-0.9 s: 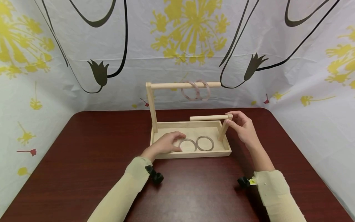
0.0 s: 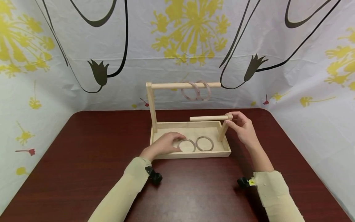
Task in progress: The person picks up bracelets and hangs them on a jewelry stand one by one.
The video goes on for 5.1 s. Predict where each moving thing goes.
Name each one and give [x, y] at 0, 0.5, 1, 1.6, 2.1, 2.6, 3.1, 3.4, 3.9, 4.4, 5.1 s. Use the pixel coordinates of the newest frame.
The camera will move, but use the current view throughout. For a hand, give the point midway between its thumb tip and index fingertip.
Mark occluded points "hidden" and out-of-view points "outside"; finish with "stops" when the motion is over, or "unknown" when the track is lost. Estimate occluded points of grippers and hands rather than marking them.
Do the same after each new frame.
translucent grey-purple bangle bracelet: [186, 146] [184, 144] [183, 139] [181, 133] [180, 128] [179, 126] [180, 124] [182, 123] [184, 121] [187, 121] [189, 120]
left hand: [187, 145] [185, 143] [183, 138] [180, 133] [178, 129] [178, 127] [179, 125] [180, 124] [183, 122] [186, 121] [188, 121]

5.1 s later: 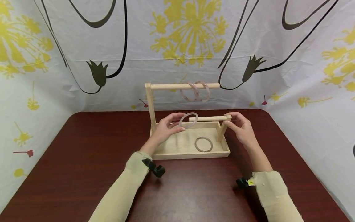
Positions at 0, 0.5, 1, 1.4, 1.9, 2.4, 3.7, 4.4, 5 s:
translucent grey-purple bangle bracelet: [189, 120] [191, 120] [193, 120] [194, 120] [196, 120] [197, 121] [201, 123] stops
left hand: [188, 121] [190, 121] [192, 121] [193, 121] [195, 120] [195, 122] [197, 124] [195, 126] [195, 128]

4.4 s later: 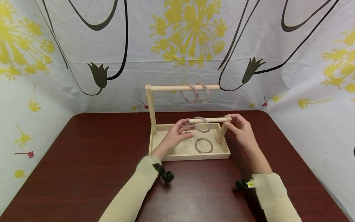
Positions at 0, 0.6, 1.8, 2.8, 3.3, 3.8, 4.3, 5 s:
translucent grey-purple bangle bracelet: [204, 146] [204, 146] [204, 146] [204, 146] [203, 146] [198, 145] [189, 141] [184, 136]
left hand: [195, 127] [195, 129] [199, 137] [204, 145] [206, 145] [200, 145] [191, 141] [184, 136]

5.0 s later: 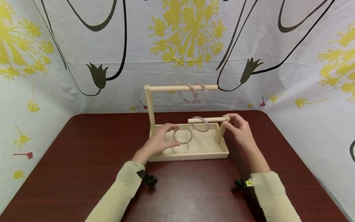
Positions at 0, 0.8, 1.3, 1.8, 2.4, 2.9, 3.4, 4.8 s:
translucent grey-purple bangle bracelet: [183, 136] [182, 130] [182, 127] [185, 126] [188, 126] [189, 126] stops
left hand: [183, 136] [181, 130] [181, 127] [185, 127] [188, 126] [189, 123] stops

